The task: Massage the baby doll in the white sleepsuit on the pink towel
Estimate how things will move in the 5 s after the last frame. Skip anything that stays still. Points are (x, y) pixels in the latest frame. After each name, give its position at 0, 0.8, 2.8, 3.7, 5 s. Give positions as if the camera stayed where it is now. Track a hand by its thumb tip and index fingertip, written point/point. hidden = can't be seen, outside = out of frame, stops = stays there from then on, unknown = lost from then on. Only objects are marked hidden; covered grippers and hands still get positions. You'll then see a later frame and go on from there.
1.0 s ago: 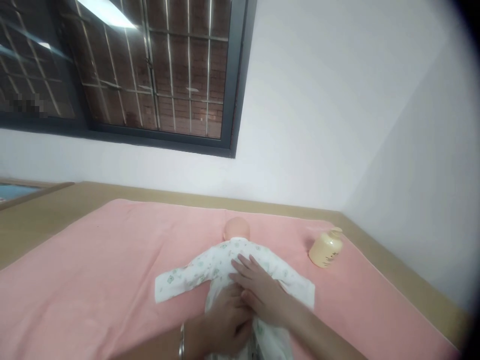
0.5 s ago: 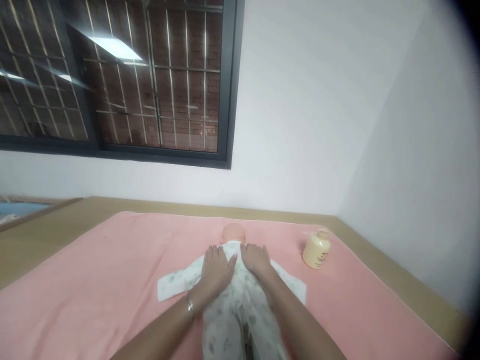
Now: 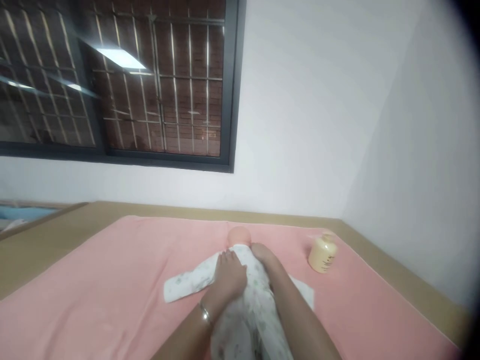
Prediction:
left hand: (242, 263)/(231, 251) (237, 248)/(232, 256) (235, 248)/(228, 260) (240, 258)/(230, 253) (238, 246)/(230, 254)

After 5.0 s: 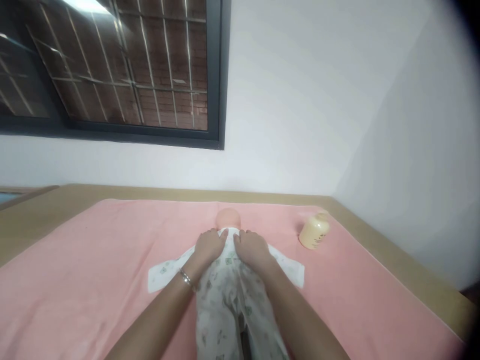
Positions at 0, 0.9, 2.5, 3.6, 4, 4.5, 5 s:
left hand: (227, 229)/(218, 236) (226, 230)/(219, 237) (224, 230)/(219, 236) (221, 230)/(217, 241) (226, 238)/(220, 239) (230, 240)/(222, 237) (235, 245)/(224, 242)

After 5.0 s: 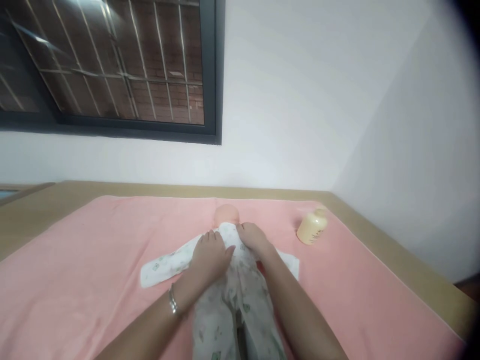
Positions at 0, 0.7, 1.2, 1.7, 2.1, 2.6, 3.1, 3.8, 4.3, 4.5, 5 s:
right hand: (238, 224)/(239, 233) (237, 233)/(238, 239) (237, 226)/(238, 234) (237, 230)/(238, 237) (233, 238)/(236, 243) (234, 224)/(237, 233) (234, 224)/(236, 234) (233, 223)/(236, 234) (234, 228)/(237, 234) (240, 224)/(242, 233) (237, 229)/(238, 237)

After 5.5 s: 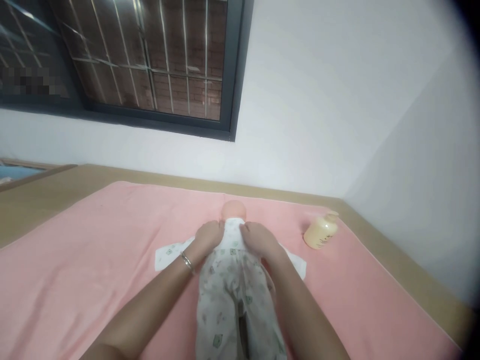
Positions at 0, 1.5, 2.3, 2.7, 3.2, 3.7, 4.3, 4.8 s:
left hand: (225, 222)/(220, 232) (239, 238)/(224, 231) (236, 236)/(229, 235) (232, 217)/(225, 227) (233, 220)/(224, 227) (232, 220)/(224, 226) (231, 220)/(224, 226) (238, 233)/(235, 228)

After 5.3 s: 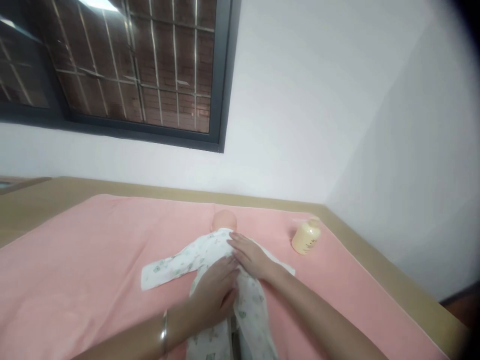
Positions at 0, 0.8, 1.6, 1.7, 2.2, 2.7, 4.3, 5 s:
baby doll in white sleepsuit: (227, 278) (215, 286) (217, 284) (217, 284) (219, 282) (226, 276) (227, 316) (227, 316)
left hand: (231, 287)/(243, 271) (230, 292)/(240, 289) (231, 290)/(238, 290) (231, 291)/(238, 290) (230, 290)/(238, 290) (230, 289)/(242, 284) (296, 206)/(307, 214) (289, 203)/(301, 213)
right hand: (234, 250)/(227, 241) (218, 255)/(208, 241) (220, 255)/(210, 240) (219, 255)/(209, 241) (217, 255)/(209, 241) (217, 249)/(208, 243) (299, 203)/(303, 207) (318, 206)/(316, 196)

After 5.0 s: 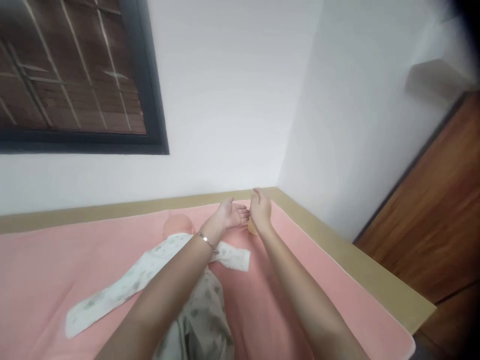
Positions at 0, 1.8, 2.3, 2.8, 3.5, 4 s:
baby doll in white sleepsuit: (184, 285) (184, 285) (184, 285) (184, 285) (159, 299) (160, 292)
right hand: (256, 196)/(255, 187) (135, 306)/(128, 254) (117, 342)/(118, 266) (140, 321)/(128, 280) (155, 280)/(147, 274) (164, 269)/(154, 260)

